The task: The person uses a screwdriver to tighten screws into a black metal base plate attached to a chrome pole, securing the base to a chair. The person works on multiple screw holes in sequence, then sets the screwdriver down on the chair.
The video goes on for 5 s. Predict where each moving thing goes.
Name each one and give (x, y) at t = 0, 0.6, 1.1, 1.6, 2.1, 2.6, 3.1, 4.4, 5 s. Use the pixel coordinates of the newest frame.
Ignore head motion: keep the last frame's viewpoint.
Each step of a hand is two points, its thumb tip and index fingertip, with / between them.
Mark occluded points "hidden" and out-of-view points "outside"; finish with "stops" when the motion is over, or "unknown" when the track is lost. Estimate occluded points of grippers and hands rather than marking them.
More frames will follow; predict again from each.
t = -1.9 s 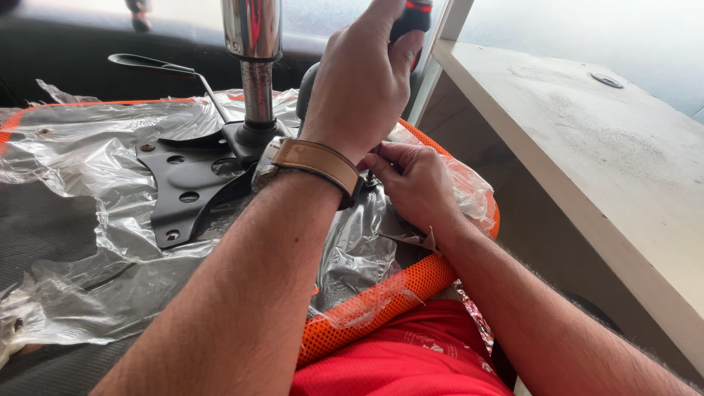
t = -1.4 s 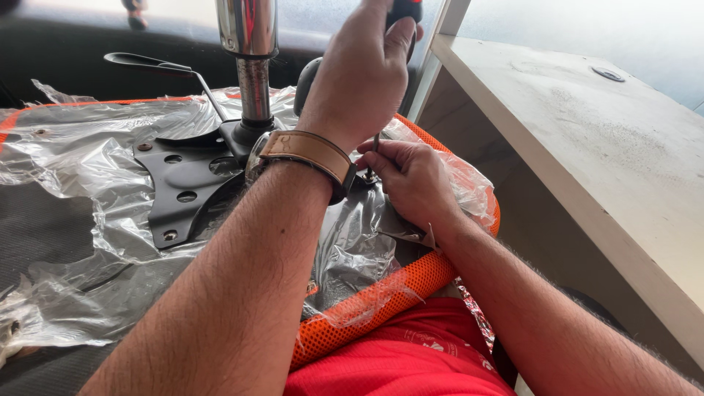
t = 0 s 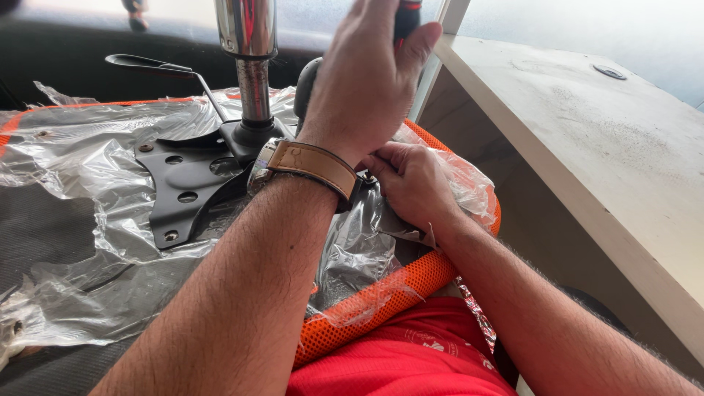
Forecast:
red and black screwdriver: (398, 64) (398, 66) (392, 65) (391, 74) (390, 66) (386, 63) (387, 63) (378, 71) (372, 69)
left hand: (435, 23)/outside (414, 15)/outside (432, 27)/outside (437, 27)/(418, 10) (434, 34)/(386, 27) (427, 31)/(385, 1) (428, 35)/(396, 11) (404, 40)/(383, 21) (399, 39)/(363, 25)

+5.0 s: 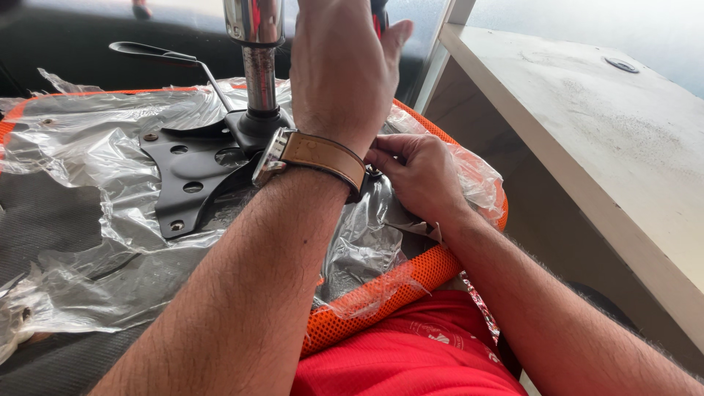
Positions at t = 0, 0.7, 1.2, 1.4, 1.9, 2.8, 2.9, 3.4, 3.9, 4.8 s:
red and black screwdriver: (378, 57) (391, 40) (389, 47) (393, 45) (393, 44) (391, 48) (392, 48) (388, 48) (389, 54) (392, 84)
left hand: (407, 25)/(370, 10) (425, 20)/outside (404, 21)/outside (426, 31)/outside (408, 18)/outside (428, 35)/outside (422, 31)/outside (420, 30)/outside (415, 16)/outside (426, 16)/(403, 17)
right hand: (367, 155)/(364, 143) (373, 149)/(370, 134) (376, 152)/(370, 143) (376, 150)/(368, 143) (376, 149)/(370, 140) (372, 148)/(368, 137) (371, 148)/(367, 137) (369, 148)/(364, 134) (371, 148)/(365, 137) (380, 146)/(367, 133)

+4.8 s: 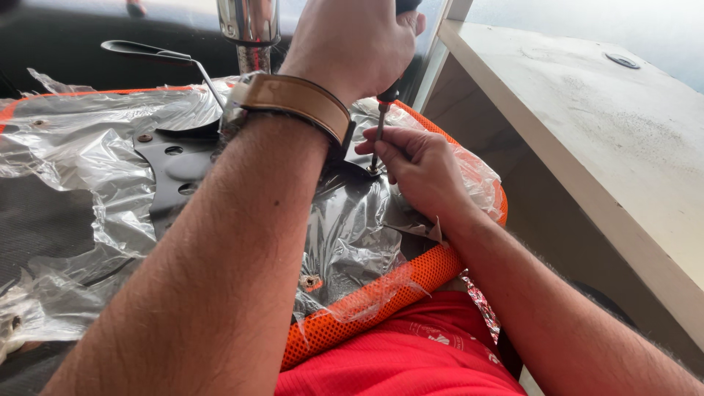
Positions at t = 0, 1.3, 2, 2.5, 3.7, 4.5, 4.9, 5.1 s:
red and black screwdriver: (388, 82) (377, 86) (382, 75) (382, 77) (386, 80) (382, 83) (385, 70) (396, 63)
left hand: (422, 14)/(399, 15) (407, 10)/(394, 25) (421, 9)/(406, 26) (414, 1)/(397, 22) (427, 19)/(406, 24) (421, 13)/(405, 21) (433, 3)/(403, 11) (446, 17)/(403, 15)

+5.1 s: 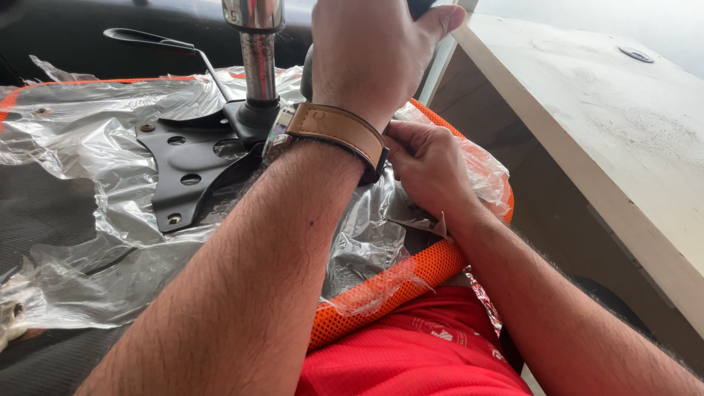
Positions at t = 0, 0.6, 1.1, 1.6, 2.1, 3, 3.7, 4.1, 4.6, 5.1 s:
red and black screwdriver: (407, 57) (387, 65) (383, 66) (388, 63) (390, 68) hidden hidden (403, 61) (391, 73) (387, 73)
left hand: (461, 10)/(416, 8) outside/(400, 6) outside/(389, 7) outside/(402, 5) (423, 5)/(395, 11) (433, 23)/(414, 27) (456, 2)/(425, 13) (436, 17)/(416, 30) (420, 13)/(406, 24) (413, 5)/(396, 13)
right hand: (381, 139)/(372, 129) (373, 138)/(368, 127) (375, 143)/(370, 132) (378, 140)/(372, 131) (381, 140)/(371, 133) (386, 144)/(376, 141) (390, 147)/(376, 143) (382, 142)/(373, 132) stops

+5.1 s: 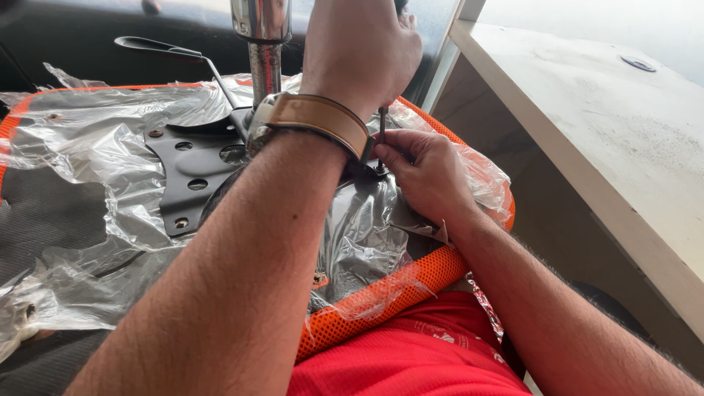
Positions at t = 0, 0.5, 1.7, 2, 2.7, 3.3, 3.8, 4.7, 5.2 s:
red and black screwdriver: (388, 79) (399, 66) (390, 79) (392, 82) (395, 80) (397, 82) (401, 74) (394, 76) (391, 79)
left hand: (414, 13)/(397, 21) (438, 9)/(409, 19) (431, 11)/(398, 16) (429, 4)/(406, 22) (442, 18)/(417, 21) (442, 22)/(423, 21) (441, 17)/(411, 19) (453, 11)/(398, 32) (440, 2)/(392, 27)

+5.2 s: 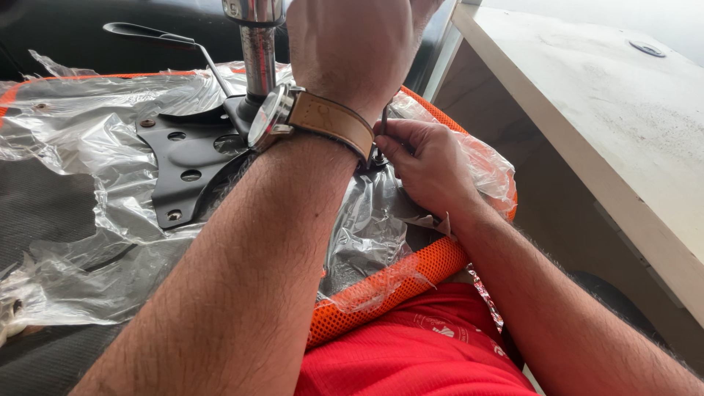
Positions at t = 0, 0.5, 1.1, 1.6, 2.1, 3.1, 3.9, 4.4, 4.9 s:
red and black screwdriver: (393, 68) (397, 65) (395, 63) (404, 53) (397, 52) (403, 70) (396, 67) (402, 59) (403, 59)
left hand: outside/(393, 14) outside/(405, 19) (430, 7)/(396, 21) outside (444, 3)/(404, 2) outside/(429, 23) outside/(407, 22) (448, 1)/(416, 4) outside

